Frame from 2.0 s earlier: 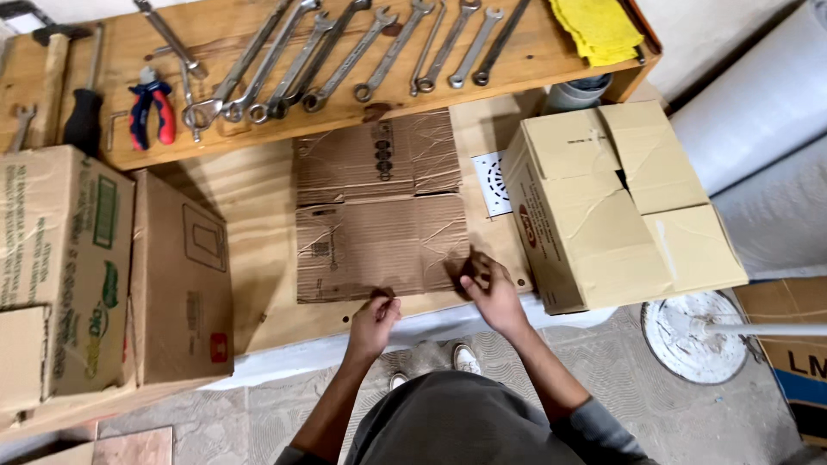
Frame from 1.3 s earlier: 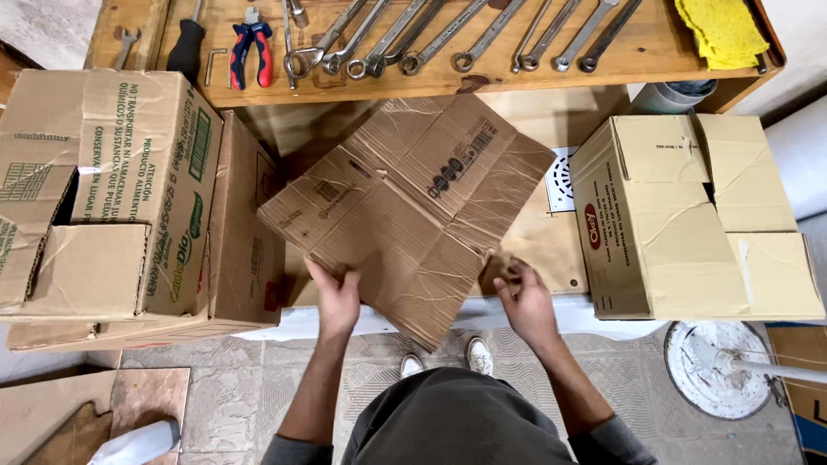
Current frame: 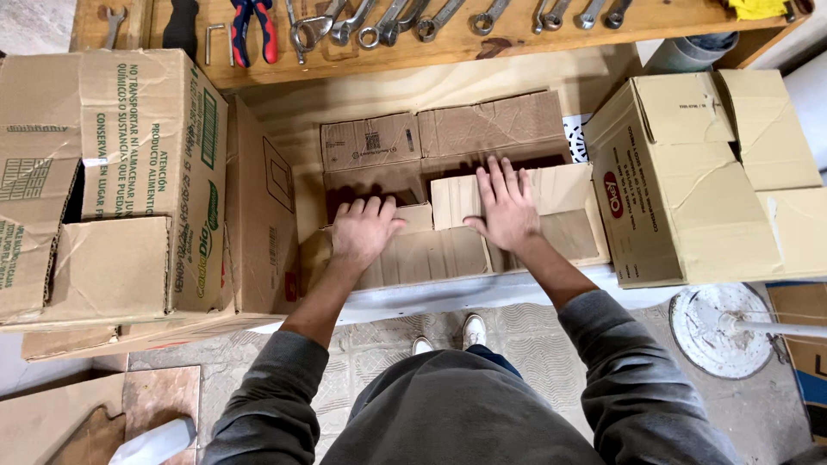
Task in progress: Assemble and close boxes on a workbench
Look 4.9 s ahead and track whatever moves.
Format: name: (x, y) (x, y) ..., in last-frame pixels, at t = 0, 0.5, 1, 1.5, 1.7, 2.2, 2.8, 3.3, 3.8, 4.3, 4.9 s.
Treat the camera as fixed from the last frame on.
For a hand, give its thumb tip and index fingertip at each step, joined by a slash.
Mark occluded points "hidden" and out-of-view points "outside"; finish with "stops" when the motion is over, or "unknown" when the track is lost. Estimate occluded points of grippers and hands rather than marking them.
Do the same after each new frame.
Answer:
small brown cardboard box: (452, 194) (447, 190) (449, 185) (453, 182) (460, 175) (464, 149) (467, 204) (454, 217) (454, 206) (451, 202) (455, 196)
left hand: (405, 220)/(390, 199) (434, 233)/(431, 176) (434, 229)/(445, 189) (433, 178)/(448, 163) (426, 157)/(440, 143) (411, 129)/(429, 112) (362, 144)/(364, 125) (363, 288)/(397, 259) (401, 280)/(387, 250) (392, 266)/(321, 272) (402, 268)/(394, 257)
right hand: (463, 221)/(479, 167) (456, 216)/(468, 197) (467, 228)/(464, 187) (449, 229)/(451, 198) (455, 218)/(457, 206) (451, 200)/(460, 197) (505, 258)/(520, 241) (495, 150)/(510, 99) (518, 129)/(506, 116) (521, 128)/(507, 115) (524, 129)/(512, 115)

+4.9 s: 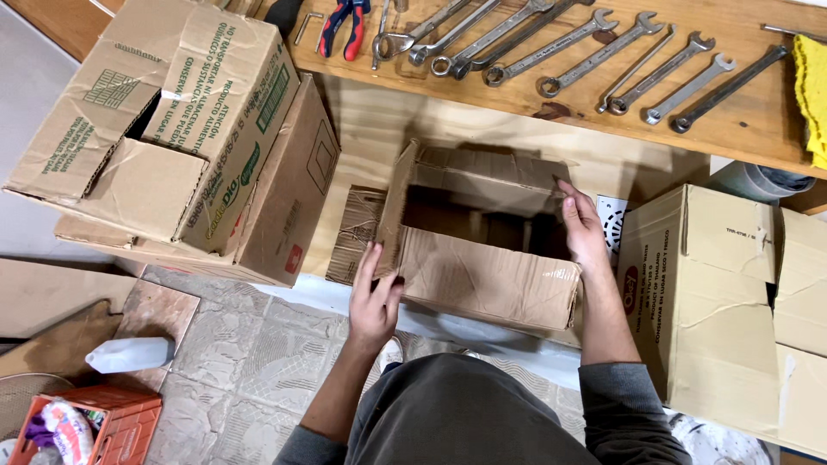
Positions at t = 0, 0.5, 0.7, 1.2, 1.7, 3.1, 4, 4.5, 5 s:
small brown cardboard box: (478, 235) (480, 243) (489, 246) (502, 260) (485, 258) (485, 248) (497, 214) (489, 233) (485, 239)
left hand: (401, 282)/(398, 269) (419, 296)/(390, 289) (431, 298)/(407, 277) (599, 276)/(651, 268) (574, 271)/(592, 262) (402, 246)/(379, 193) (430, 225)/(402, 208) (384, 291)/(387, 261) (457, 257)/(473, 228)
right hand: (568, 197)/(561, 180) (619, 200)/(560, 194) (552, 225)/(554, 214) (464, 324)/(503, 251) (464, 324)/(507, 244) (530, 275)/(627, 233) (571, 248)/(598, 237) (538, 337)/(552, 320) (500, 265)/(503, 219)

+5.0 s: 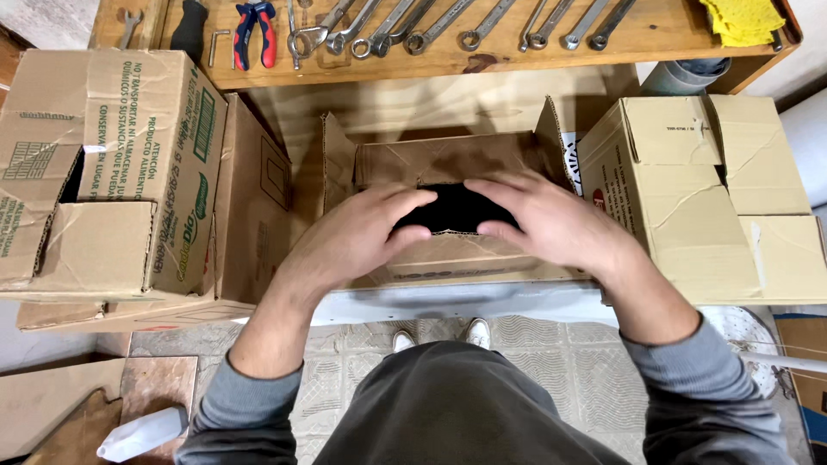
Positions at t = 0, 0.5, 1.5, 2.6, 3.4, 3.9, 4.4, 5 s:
small brown cardboard box: (450, 207) (455, 211) (450, 201) (461, 208) (470, 231) (459, 239) (453, 231) (450, 237)
left hand: (428, 231)/(435, 200) (387, 281)/(393, 263) (372, 264)/(312, 249) (443, 239)/(439, 228) (555, 212)/(563, 200) (518, 187)/(548, 203) (448, 225)/(463, 199) (385, 304)/(369, 265)
right hand: (471, 227)/(461, 184) (522, 192)/(530, 138) (517, 133)/(519, 143) (453, 246)/(466, 199) (447, 263)/(470, 209) (479, 264)/(489, 265) (450, 241)/(475, 192) (536, 235)/(561, 211)

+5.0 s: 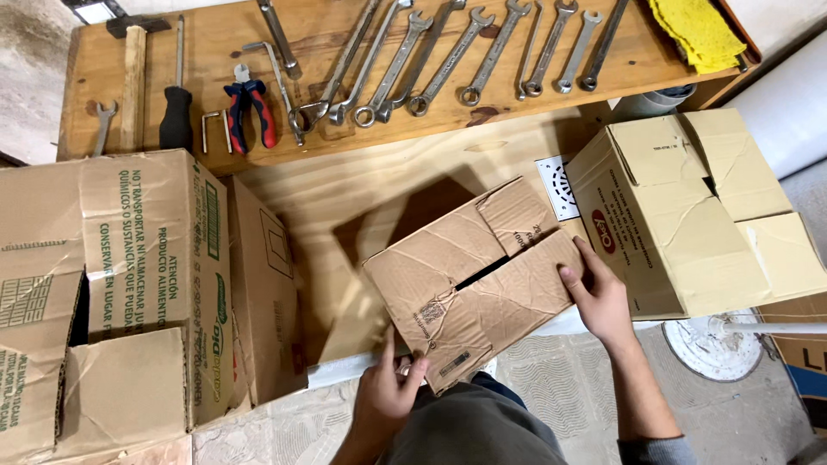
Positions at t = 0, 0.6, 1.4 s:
small brown cardboard box: (476, 282) (446, 232) (444, 180)
left hand: (423, 363)/(396, 322) (457, 315)/(428, 264) (404, 252)/(420, 213)
right hand: (562, 269)/(578, 239) (501, 310)/(522, 274) (459, 276)/(459, 228)

